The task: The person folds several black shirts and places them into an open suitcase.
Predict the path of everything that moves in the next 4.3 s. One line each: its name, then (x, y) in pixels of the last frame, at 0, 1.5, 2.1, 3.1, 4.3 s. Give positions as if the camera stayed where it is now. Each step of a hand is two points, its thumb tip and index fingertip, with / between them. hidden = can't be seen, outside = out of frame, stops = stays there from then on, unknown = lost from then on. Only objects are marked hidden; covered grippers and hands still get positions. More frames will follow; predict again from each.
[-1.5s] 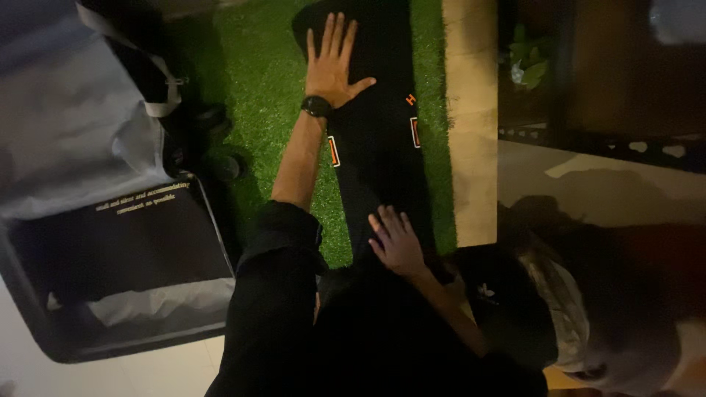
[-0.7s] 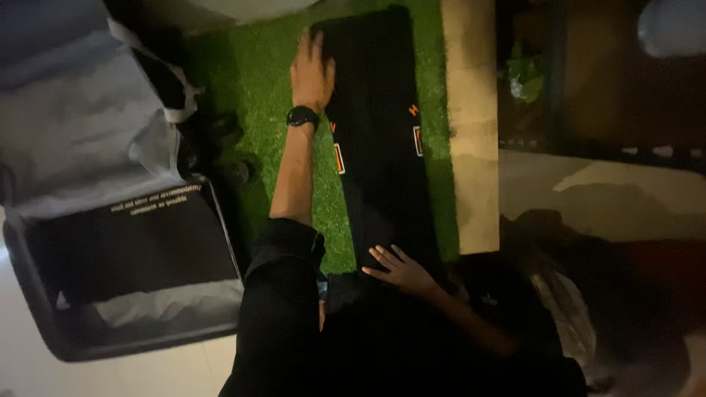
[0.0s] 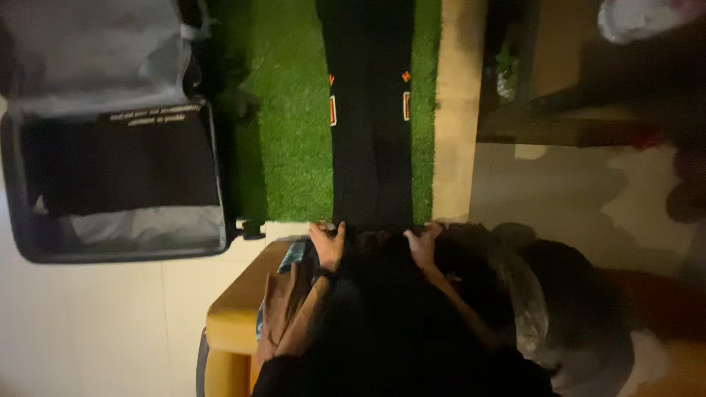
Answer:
black Harley-Davidson T-shirt: (370, 105) (375, 115) (370, 115) (363, 84) (362, 75)
left hand: (342, 225)/(325, 224) (349, 239)/(346, 236) (342, 242)/(344, 231) (327, 130)/(327, 128) (335, 85)/(314, 79)
right hand: (406, 227)/(429, 217) (401, 237)/(418, 229) (403, 233)/(419, 224) (400, 126)/(403, 123) (377, 82)/(395, 67)

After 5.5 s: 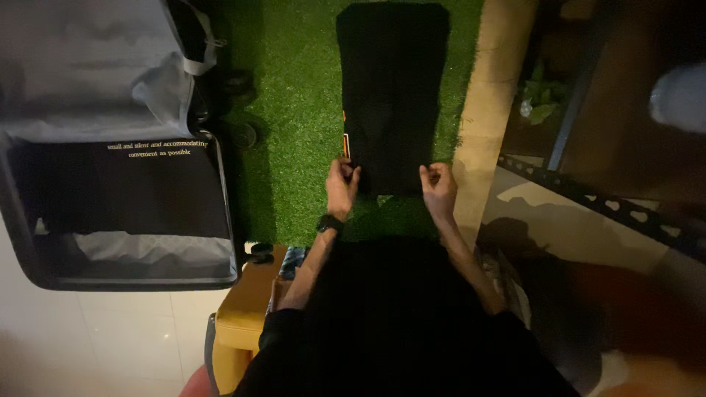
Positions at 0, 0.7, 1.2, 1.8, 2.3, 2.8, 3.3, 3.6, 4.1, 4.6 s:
black Harley-Davidson T-shirt: (390, 99) (393, 105) (395, 131) (392, 132) (388, 129) (391, 132) (391, 134) (389, 161) (383, 171) (385, 134)
left hand: (359, 168)/(349, 162) (351, 189)/(344, 189) (350, 210)/(343, 207) (357, 140)/(347, 131) (349, 124)/(337, 119) (349, 191)/(330, 185) (352, 211)/(343, 209) (346, 233)/(340, 223) (346, 258)/(352, 235) (342, 125)/(343, 122)
right hand: (424, 167)/(432, 169) (422, 196)/(431, 190) (421, 226)/(429, 223) (402, 148)/(412, 131) (404, 137)/(413, 129) (403, 228)/(402, 206) (422, 228)/(415, 217) (421, 251)/(414, 242) (426, 243)/(425, 232) (437, 122)/(439, 115)

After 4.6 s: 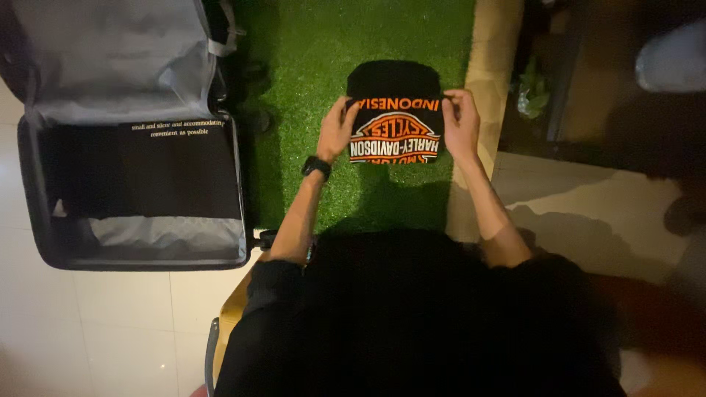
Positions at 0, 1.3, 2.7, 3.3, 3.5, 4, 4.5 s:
black Harley-Davidson T-shirt: (395, 116) (392, 89) (390, 97) (392, 106) (393, 109) (366, 109) (379, 160)
left hand: (355, 107)/(355, 106) (395, 132)/(384, 77) (383, 122)/(378, 96) (365, 108)/(342, 103) (364, 105)/(356, 110) (336, 117)/(329, 111) (381, 206)/(392, 205)
right hand: (445, 103)/(446, 96) (403, 120)/(420, 89) (385, 127)/(390, 102) (401, 159)/(399, 162) (400, 150)/(398, 151) (384, 120)/(396, 112) (381, 141)/(382, 122)

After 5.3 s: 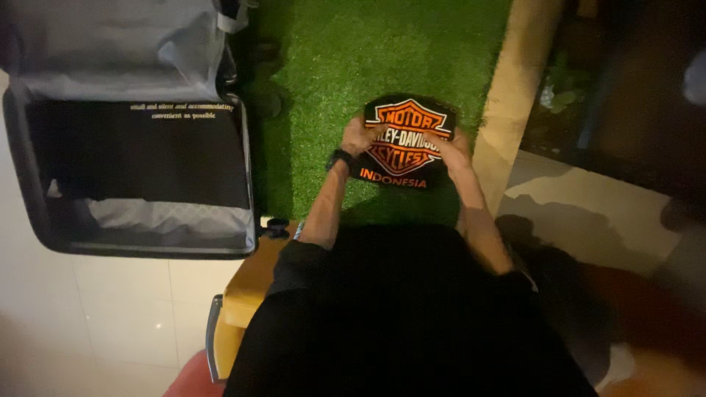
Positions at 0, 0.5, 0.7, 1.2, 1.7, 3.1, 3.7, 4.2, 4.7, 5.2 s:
black Harley-Davidson T-shirt: (406, 140) (400, 139) (384, 143) (269, 175) (168, 184) (80, 182) (55, 167) (64, 171) (72, 181) (69, 191)
left hand: (385, 130)/(369, 124) (364, 141)/(352, 122) (344, 153)/(325, 131) (229, 184)/(216, 167) (141, 172)/(137, 160) (34, 179)/(35, 168) (51, 187)/(23, 163) (86, 182)/(45, 153) (58, 166)/(55, 144) (100, 187)/(87, 165)
right hand: (426, 134)/(435, 127) (425, 135)/(428, 124) (412, 143)/(416, 124) (309, 170)/(310, 157) (186, 158)/(202, 145) (118, 173)/(129, 157) (85, 183)/(73, 147) (108, 211)/(66, 154) (94, 150)/(89, 141) (91, 194)/(63, 157)

